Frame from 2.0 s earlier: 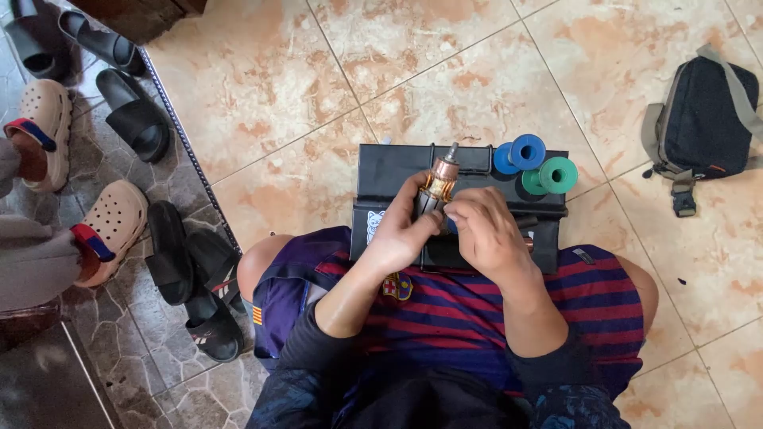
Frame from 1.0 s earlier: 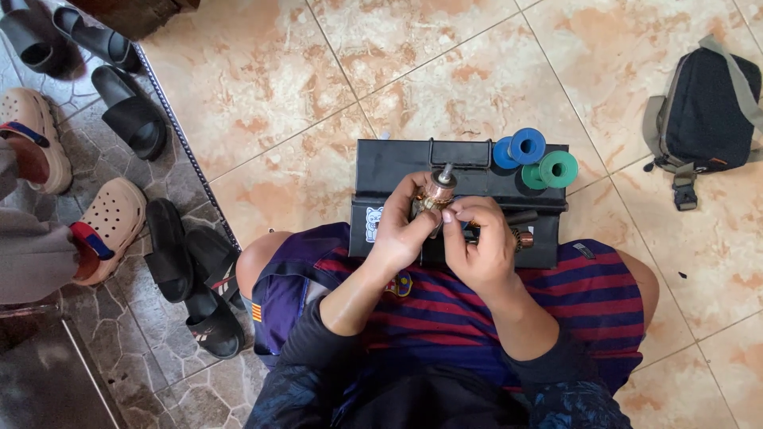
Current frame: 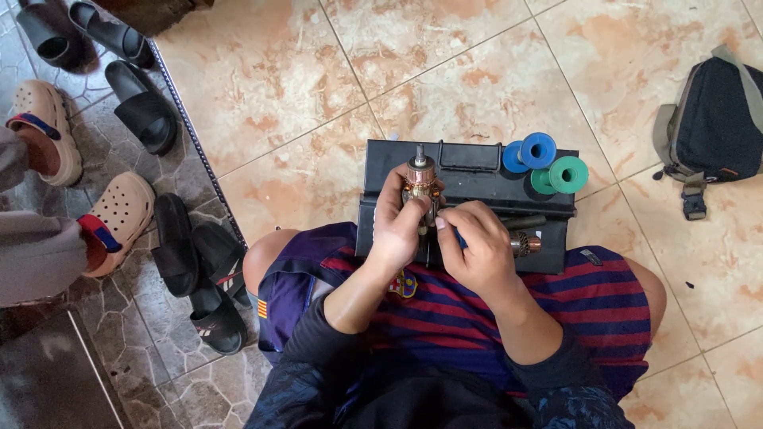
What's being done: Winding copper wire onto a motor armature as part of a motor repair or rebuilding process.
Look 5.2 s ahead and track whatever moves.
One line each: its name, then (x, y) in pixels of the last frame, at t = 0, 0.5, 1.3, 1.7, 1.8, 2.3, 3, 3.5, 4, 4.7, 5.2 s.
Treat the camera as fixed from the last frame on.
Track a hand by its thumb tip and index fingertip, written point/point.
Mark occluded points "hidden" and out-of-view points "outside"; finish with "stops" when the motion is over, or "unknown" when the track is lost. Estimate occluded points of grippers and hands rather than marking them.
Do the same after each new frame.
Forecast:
motor armature with copper commutator: (421, 194) (422, 193) (434, 186) (438, 187) (438, 187) (444, 195) (450, 203) (446, 198) (443, 194) (446, 189) (448, 189)
left hand: (423, 199)/(425, 170) (425, 194)/(424, 168) (432, 191)/(420, 155) (444, 195)/(432, 164) (444, 197)/(432, 166) (457, 214)/(443, 173) (459, 227)/(453, 185) (455, 217)/(445, 175) (448, 208)/(439, 169) (440, 204)/(431, 157) (451, 221)/(434, 178)
right hand: (438, 216)/(436, 216) (440, 217)/(438, 222) (449, 209)/(447, 213) (450, 209)/(450, 209) (450, 209)/(450, 210) (462, 204)/(457, 205) (475, 198)/(474, 199) (471, 195)/(472, 198) (460, 203)/(460, 203) (469, 204)/(470, 203) (470, 202)/(474, 204)

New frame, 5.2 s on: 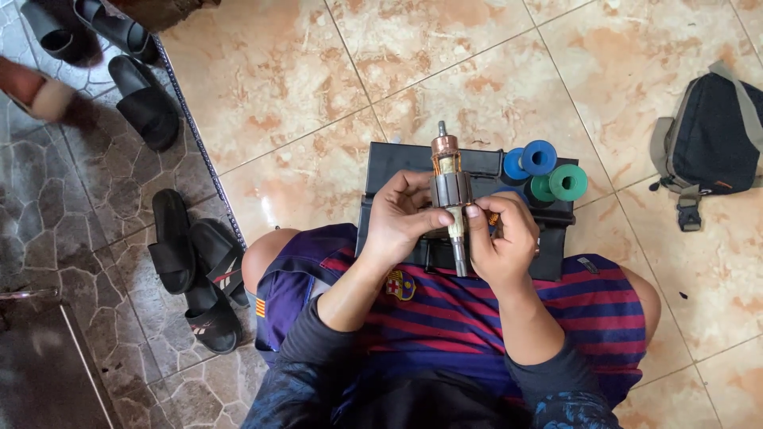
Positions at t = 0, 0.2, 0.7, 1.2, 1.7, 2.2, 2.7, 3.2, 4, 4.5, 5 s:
motor armature with copper commutator: (451, 191) (451, 190) (450, 188) (448, 186) (449, 189) (450, 198) (431, 203) (416, 199) (399, 193) (413, 201) (403, 197)
dark blue spool of copper wire: (504, 204) (504, 204) (504, 204) (504, 204) (504, 204) (504, 204) (504, 204) (467, 193) (461, 189) stops
left hand: (454, 222)/(437, 180) (461, 221)/(441, 180) (451, 210)/(439, 180) (456, 217)/(438, 174) (462, 223)/(439, 179) (456, 233)/(450, 181) (449, 222)/(435, 190) (432, 215)/(423, 178) (414, 205)/(400, 171) stops
right hand: (473, 204)/(476, 206) (472, 201)/(474, 203) (471, 199)/(474, 199) (471, 200)/(470, 199) (472, 200)/(467, 203) (467, 205)/(465, 207) (459, 208)/(458, 198) (459, 211)/(460, 184) (476, 188)/(470, 164) (444, 219)/(459, 167) (456, 208)/(462, 180)

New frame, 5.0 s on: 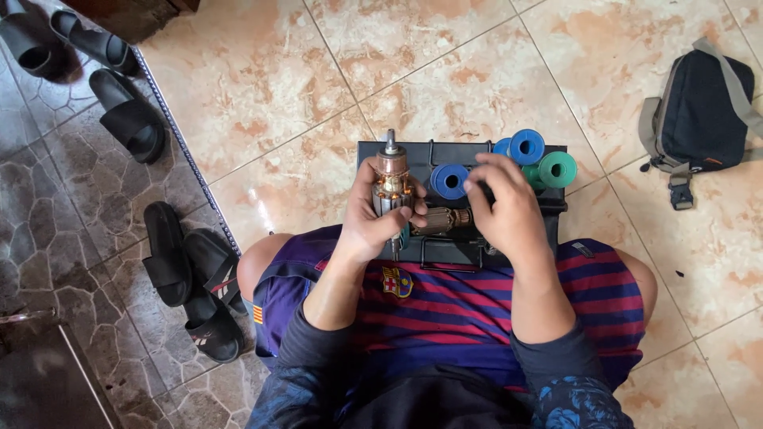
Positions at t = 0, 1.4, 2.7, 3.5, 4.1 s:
motor armature with copper commutator: (393, 193) (386, 185) (415, 196) (439, 210) (431, 204)
left hand: (405, 202)/(391, 167) (400, 195)/(389, 156) (408, 185)/(418, 168) (429, 207)/(443, 188) (426, 202)/(435, 181)
right hand: (448, 202)/(453, 174) (497, 187)/(491, 188) (443, 217)/(441, 212) (458, 202)/(459, 202) (456, 205)/(453, 213)

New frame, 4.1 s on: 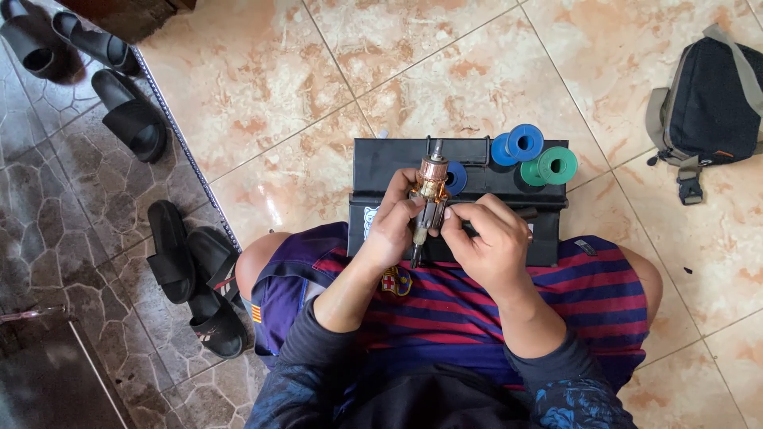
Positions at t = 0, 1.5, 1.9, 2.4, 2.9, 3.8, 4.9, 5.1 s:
motor armature with copper commutator: (428, 204) (414, 199) (413, 199) (413, 198) (416, 188) (430, 197) (428, 208) (419, 203)
left hand: (423, 202)/(432, 180) (419, 206)/(425, 186) (418, 205)/(425, 185) (412, 186)/(417, 174) (402, 175)/(412, 169) (424, 188)/(432, 173) (438, 215)/(438, 200) (425, 210)/(431, 190)
right hand: (452, 206)/(449, 215) (435, 212)/(434, 211) (427, 218)/(427, 216) (436, 216)/(429, 216) (433, 215)/(430, 217) (452, 210)/(444, 208) (447, 208)/(452, 209) (439, 215)/(442, 215)

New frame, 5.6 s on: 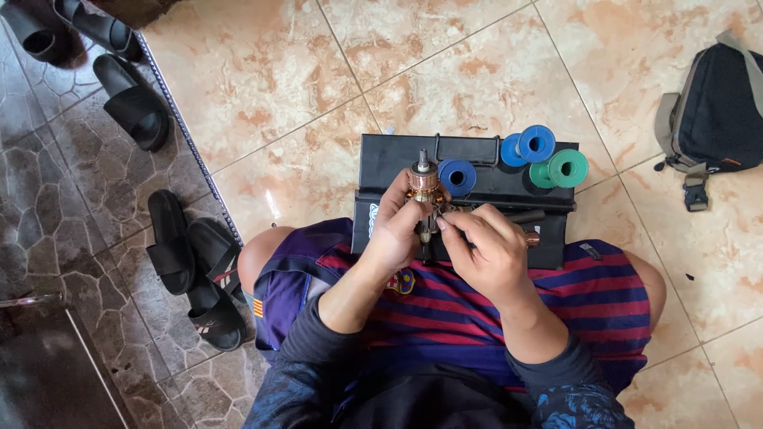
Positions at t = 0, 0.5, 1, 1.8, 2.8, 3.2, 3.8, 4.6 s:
motor armature with copper commutator: (424, 200) (421, 198) (422, 193) (440, 202) (440, 205) (425, 200) (414, 196) (414, 195)
left hand: (429, 207)/(436, 185) (419, 194)/(426, 173) (418, 183)/(424, 170) (438, 191)/(442, 186) (445, 214)/(451, 200) (433, 203)/(438, 183) (413, 191)/(417, 170) (410, 189)/(414, 169)
right hand: (443, 219)/(442, 220) (442, 220)/(436, 221) (443, 219)/(436, 221) (452, 218)/(449, 215) (457, 205)/(457, 209) (447, 210)/(444, 210) (440, 218)/(436, 219) (438, 226)/(439, 235)

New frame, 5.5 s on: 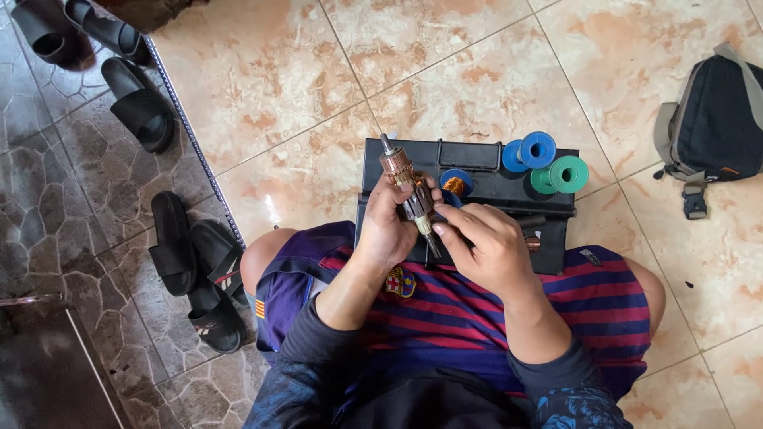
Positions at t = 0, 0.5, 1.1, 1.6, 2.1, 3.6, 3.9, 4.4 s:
motor armature with copper commutator: (412, 195) (418, 201) (418, 199) (416, 198) (420, 199) (402, 192) (393, 186) (384, 184)
dark blue spool of copper wire: (453, 188) (453, 188) (453, 188) (453, 188) (453, 188) (461, 182) (442, 184) (423, 181)
left hand: (408, 185)/(413, 174) (412, 189)/(423, 177) (413, 191)/(425, 179) (409, 185)/(426, 177) (415, 183)/(436, 178) (393, 179)/(399, 167) (385, 177)/(390, 164) (379, 175)/(382, 161)
right hand: (437, 223)/(433, 208) (442, 214)/(443, 207) (439, 212)/(440, 214) (442, 212)/(437, 211) (446, 211)/(438, 212) (474, 185)/(468, 156) (459, 174)/(443, 152) (434, 182)/(424, 165)

